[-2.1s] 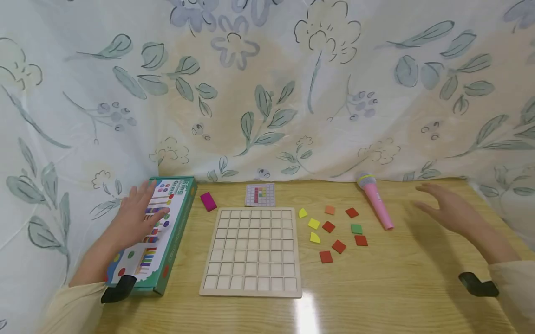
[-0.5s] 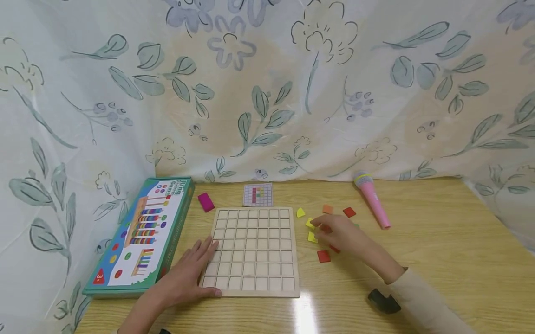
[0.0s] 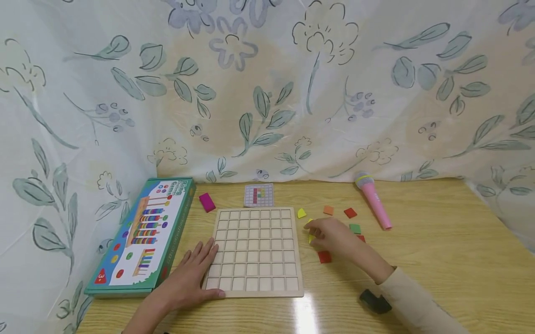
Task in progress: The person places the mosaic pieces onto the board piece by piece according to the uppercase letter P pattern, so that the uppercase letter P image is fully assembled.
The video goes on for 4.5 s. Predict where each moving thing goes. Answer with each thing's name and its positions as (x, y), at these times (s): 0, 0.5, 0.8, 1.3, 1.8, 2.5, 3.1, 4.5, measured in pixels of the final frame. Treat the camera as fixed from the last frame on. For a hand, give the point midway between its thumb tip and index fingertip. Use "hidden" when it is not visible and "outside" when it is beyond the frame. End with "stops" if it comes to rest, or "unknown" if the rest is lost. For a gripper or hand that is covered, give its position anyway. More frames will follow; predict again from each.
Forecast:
yellow quarter-circle tile: (311, 238) (310, 238) (306, 237) (282, 226) (265, 224) stops
orange square tile: (329, 211) (329, 211) (329, 211) (329, 211) (329, 211) (329, 211) hidden (297, 210)
right hand: (311, 238) (308, 238) (305, 232) (277, 222) (261, 218) (262, 218) (317, 204) (294, 207)

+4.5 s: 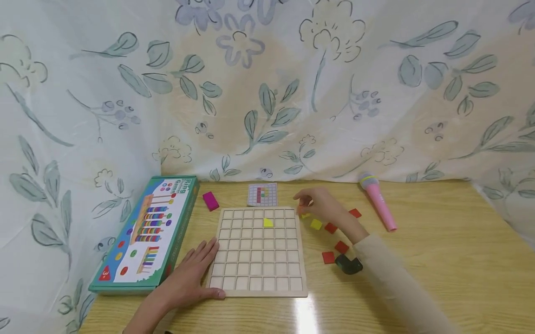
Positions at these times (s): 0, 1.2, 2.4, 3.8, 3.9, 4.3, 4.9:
orange square tile: (301, 210) (257, 222) stops
red square tile: (355, 213) (355, 213) (355, 213) (348, 213) (346, 215) (333, 213) (298, 217)
right hand: (298, 206) (254, 219) (284, 210) (348, 210) (347, 210) (332, 207) (295, 212)

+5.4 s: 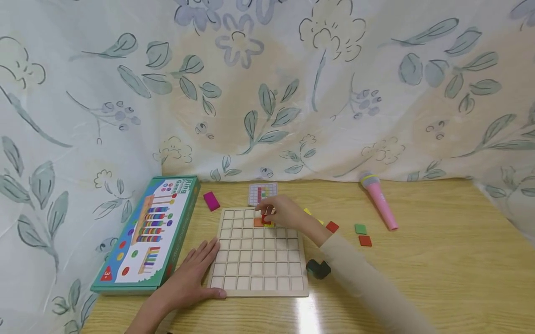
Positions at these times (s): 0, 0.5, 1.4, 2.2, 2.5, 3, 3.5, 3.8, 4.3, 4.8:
red square tile: (266, 220) (249, 221) stops
red square tile: (333, 226) (333, 226) (333, 226) (333, 226) (332, 225) (334, 225) (332, 223) (319, 221) (287, 222) (259, 227)
right hand: (261, 215) (244, 218) (248, 215) (321, 219) (331, 224) (333, 224) (330, 216) (316, 216) (284, 218) (255, 224)

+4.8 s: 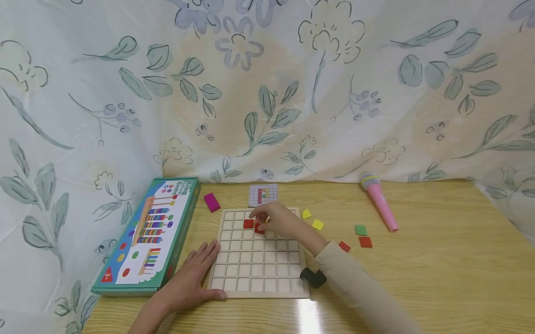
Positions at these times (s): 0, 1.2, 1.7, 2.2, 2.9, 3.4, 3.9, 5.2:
red square tile: (259, 228) (247, 233) stops
red square tile: (344, 247) (344, 247) (344, 247) (344, 247) (344, 245) (345, 247) (320, 238) (253, 241)
right hand: (255, 225) (243, 231) (252, 231) (310, 227) (340, 245) (343, 242) (317, 233) (250, 237)

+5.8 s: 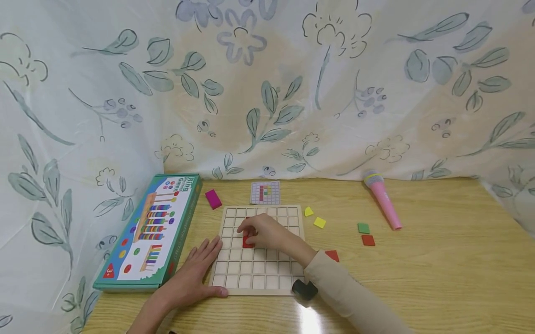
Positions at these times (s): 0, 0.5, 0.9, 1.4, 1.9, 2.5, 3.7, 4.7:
red square tile: (332, 255) (332, 255) (332, 255) (331, 257) (332, 258) (321, 251) (247, 252) (247, 254)
right hand: (242, 238) (246, 238) (283, 234) (330, 253) (331, 258) (317, 248) (241, 247) (261, 240)

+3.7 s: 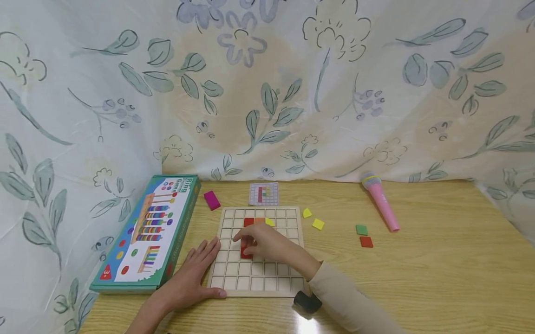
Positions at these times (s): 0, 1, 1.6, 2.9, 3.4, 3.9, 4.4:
red square tile: (366, 241) (366, 241) hidden (359, 245) (350, 246) (320, 240) (279, 243)
right hand: (240, 248) (260, 241) (336, 234) (360, 243) (348, 242) (318, 236) (274, 240)

